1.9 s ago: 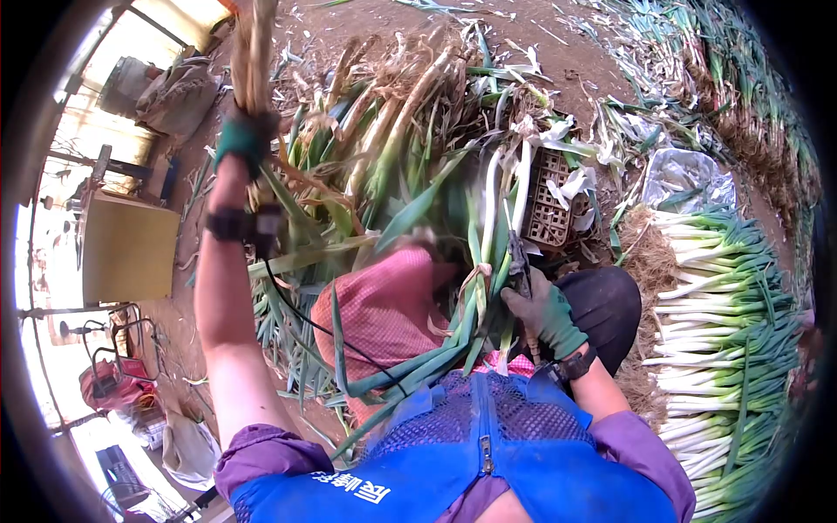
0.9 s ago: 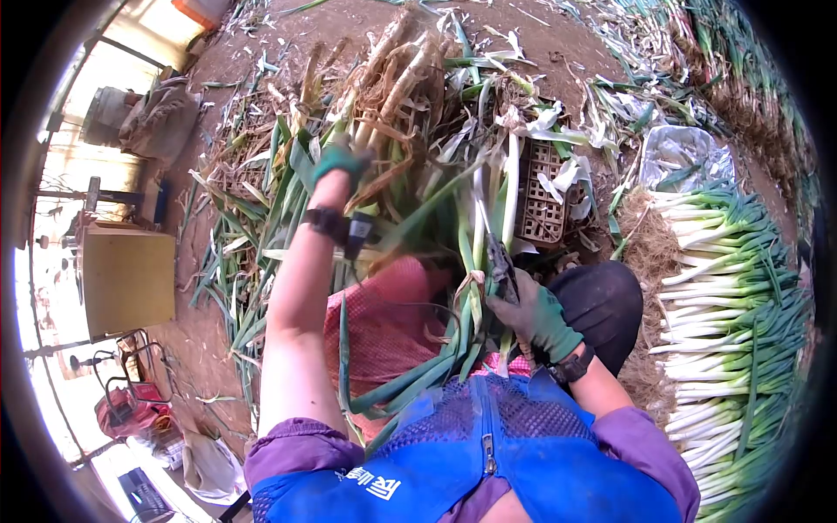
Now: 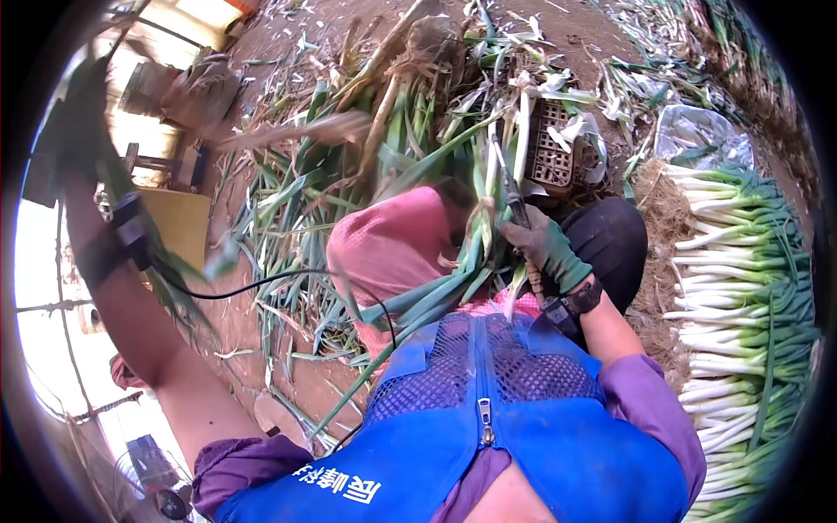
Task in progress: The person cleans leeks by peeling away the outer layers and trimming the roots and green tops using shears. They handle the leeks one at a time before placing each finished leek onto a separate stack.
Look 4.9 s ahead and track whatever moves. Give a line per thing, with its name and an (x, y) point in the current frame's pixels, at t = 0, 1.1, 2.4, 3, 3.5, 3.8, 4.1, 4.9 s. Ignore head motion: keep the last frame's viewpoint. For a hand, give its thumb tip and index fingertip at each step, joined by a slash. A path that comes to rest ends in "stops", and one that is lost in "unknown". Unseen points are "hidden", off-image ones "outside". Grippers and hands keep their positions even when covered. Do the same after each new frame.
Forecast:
metal trimming tool with hose: (514, 201) (501, 237) (539, 213) (530, 201) (531, 210) (533, 217) (485, 229) (484, 140)
bunch of leeks: (89, 131) (458, 184) (470, 185) stops
leek with dry outer skin: hidden (379, 148) (380, 127) (341, 128) (261, 86) (437, 129) (435, 164) (431, 142)
left hand: (103, 78)/(105, 59) (455, 169)/(449, 177) (403, 129)/(390, 124) (350, 129)/(347, 126) (283, 5)/(273, 3) (441, 96)/(422, 88) (435, 177)/(428, 182) (413, 172)/(423, 163)
right hand: (502, 223)/(509, 223) (503, 276)/(519, 272) (531, 229)/(531, 238) (519, 220)/(525, 222) (521, 233)/(526, 238) (521, 237)/(528, 243) (493, 272)/(499, 264) (478, 156)/(493, 166)

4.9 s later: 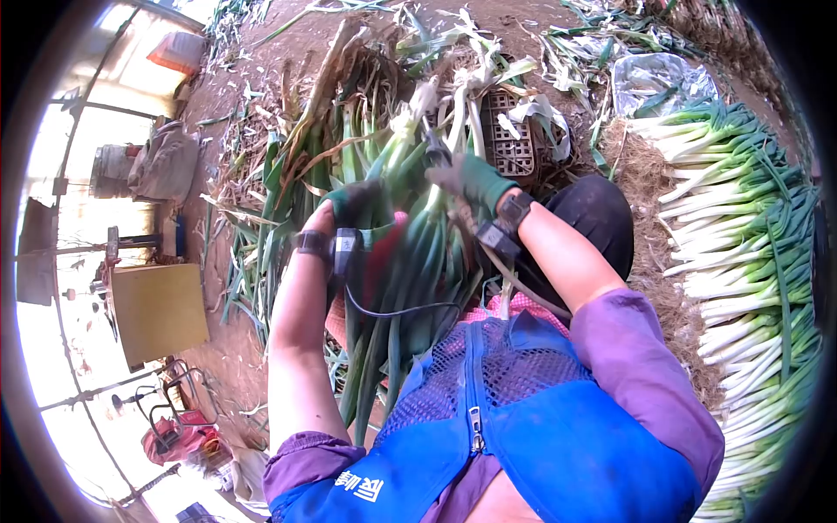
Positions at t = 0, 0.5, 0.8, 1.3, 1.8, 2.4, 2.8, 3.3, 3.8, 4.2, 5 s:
metal trimming tool with hose: (437, 152) (438, 133) (435, 123) (505, 130) (515, 139) stops
bunch of leeks: (434, 203) (434, 203) (434, 203) (434, 203) (435, 158) (362, 118) (249, 159) (294, 163) (292, 183) (259, 227) (264, 273)
leek with dry outer skin: (379, 173) (380, 170) (378, 171) (389, 146) hidden hidden hidden hidden hidden hidden hidden
white-stemmed leek: (482, 181) (482, 181) (482, 181) (482, 181) (476, 168) (471, 171) (450, 102) hidden hidden hidden hidden
left hand: (373, 204)/(382, 192) (377, 184)/(393, 186) (380, 199)/(387, 198) (414, 163)/(403, 147) (453, 157)/(431, 166) (378, 102)/(380, 95) (261, 139)/(267, 135) (290, 105)/(264, 58) (278, 120)/(315, 97) (274, 194)/(309, 144) (293, 287)/(299, 233)
right hand: (431, 172)/(451, 176) (436, 163)/(449, 165) (432, 138)/(449, 150) (490, 140)/(507, 130) (467, 174)/(482, 173) (463, 174)/(479, 168) (450, 90)/(431, 84) (311, 184)/(297, 130) (297, 217)/(279, 143) outside unknown

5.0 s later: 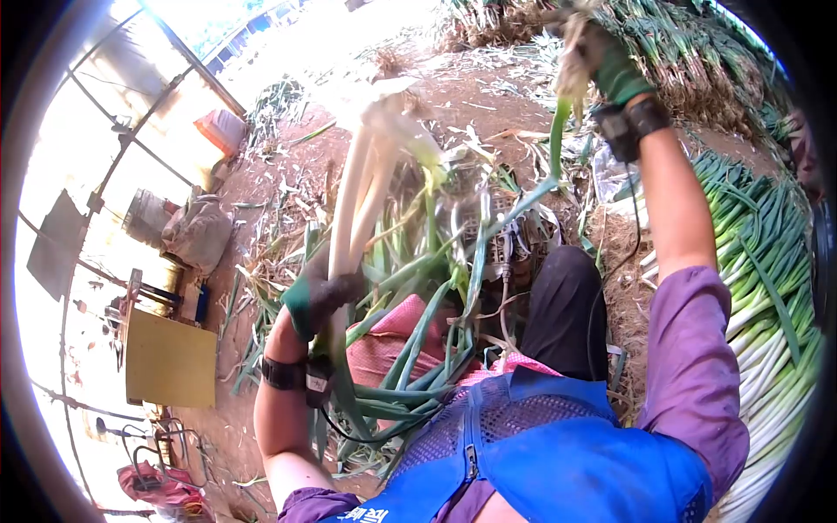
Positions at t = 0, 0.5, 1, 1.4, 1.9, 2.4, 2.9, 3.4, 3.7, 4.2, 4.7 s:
bunch of leeks: (344, 268) (364, 262) (388, 269) (387, 277) (357, 271) (366, 284) (389, 274) (402, 275) (392, 277) (125, 255) (125, 279)
peeled leek skins: (570, 81) (464, 152) (496, 166) (541, 96) (495, 159) (522, 147) (511, 159) (517, 158) (575, 110) (660, 336) (519, 54)
left hand: (360, 282)/(364, 256) (384, 262)/(385, 238) (395, 280)/(381, 261) (392, 291)/(390, 263) (371, 288)/(388, 255) (383, 306)/(407, 274) (402, 289)/(406, 280) (420, 292)/(421, 263) (406, 286)/(405, 254) (109, 234)/(106, 226) (124, 241)/(107, 239)
right hand: (554, 17)/(544, 21) (425, 109)/(423, 103) (428, 143)/(427, 127) (511, 43)/(514, 38) (510, 129)/(488, 116) (526, 127)/(509, 116) (521, 145)/(500, 145) (501, 150)/(486, 150) (583, 87)/(577, 89) (670, 265)/(670, 265) (550, 92)/(542, 74)

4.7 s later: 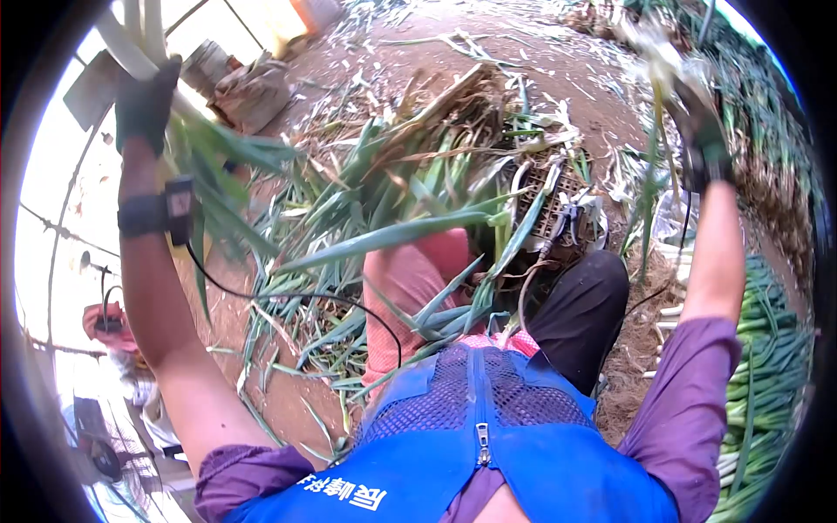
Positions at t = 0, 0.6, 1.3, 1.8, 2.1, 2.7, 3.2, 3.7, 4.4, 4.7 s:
bunch of leeks: (163, 98) (575, 219) (753, 326) (706, 505) (707, 500) hidden hidden hidden hidden hidden
loose green leek leaf: hidden hidden hidden hidden hidden (744, 452) (741, 424) (734, 424) (601, 258) (542, 222)
left hand: (180, 58)/(161, 55) (511, 254)/(515, 234) (684, 263)/(727, 215) (551, 219)/(559, 185) (519, 250)/(518, 233) (495, 262)/(495, 252) (480, 262)/(480, 246) (467, 261)/(471, 255) (547, 315)/(560, 300) (506, 285)/(507, 274)
right hand: (670, 114)/(670, 94) (545, 242)/(544, 225) (763, 323)/(774, 333) (697, 501)/(694, 515) (700, 495)/(694, 508) (724, 449)/(719, 452) (716, 421)/(710, 425) (713, 421)/(710, 430) (606, 252)/(589, 251) (559, 190)/(553, 175)

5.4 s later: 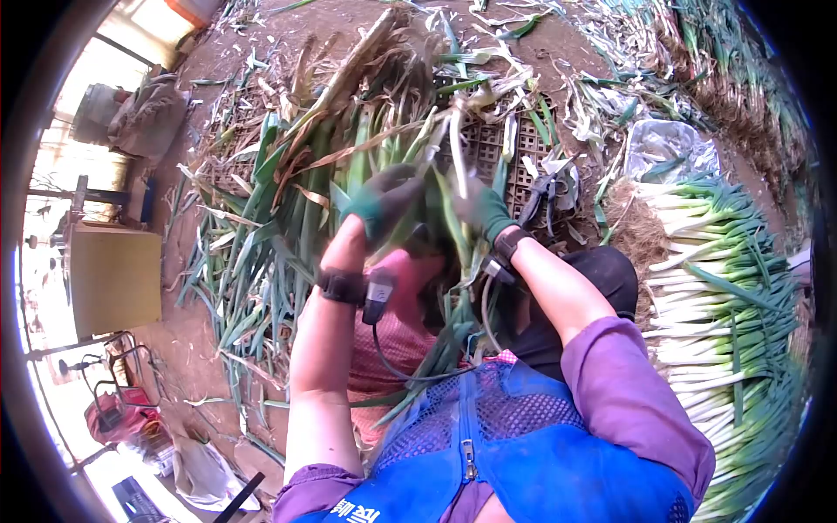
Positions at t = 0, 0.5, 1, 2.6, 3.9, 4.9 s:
slender leek: (463, 209) (440, 223) (427, 254) (782, 271) hidden hidden
left hand: (420, 180)/(416, 172) (421, 153)/(456, 159) (400, 168)/(416, 170) (524, 197)/(525, 142) (603, 317)/(624, 295) (606, 310)/(622, 282)
right hand: (456, 196)/(460, 189) (500, 126)/(504, 72) (666, 27)/(650, 28) unknown

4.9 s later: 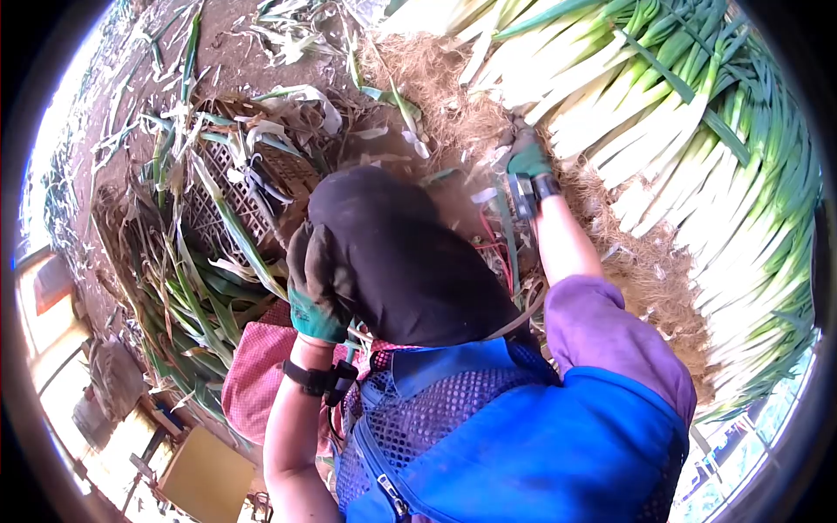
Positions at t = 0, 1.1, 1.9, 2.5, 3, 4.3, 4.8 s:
left hand: (343, 264)/(319, 227) (330, 283)/(305, 250) (333, 281)/(303, 243) (341, 267)/(313, 225) (344, 267)/(314, 226) (336, 279)/(302, 239) (334, 287)/(302, 246)
right hand: (506, 119)/(500, 124) (542, 168)/(532, 166) (481, 170)/(484, 167) (475, 110)/(465, 109) (464, 67)/(453, 73) (512, 175)/(508, 172) (527, 182)/(528, 178)

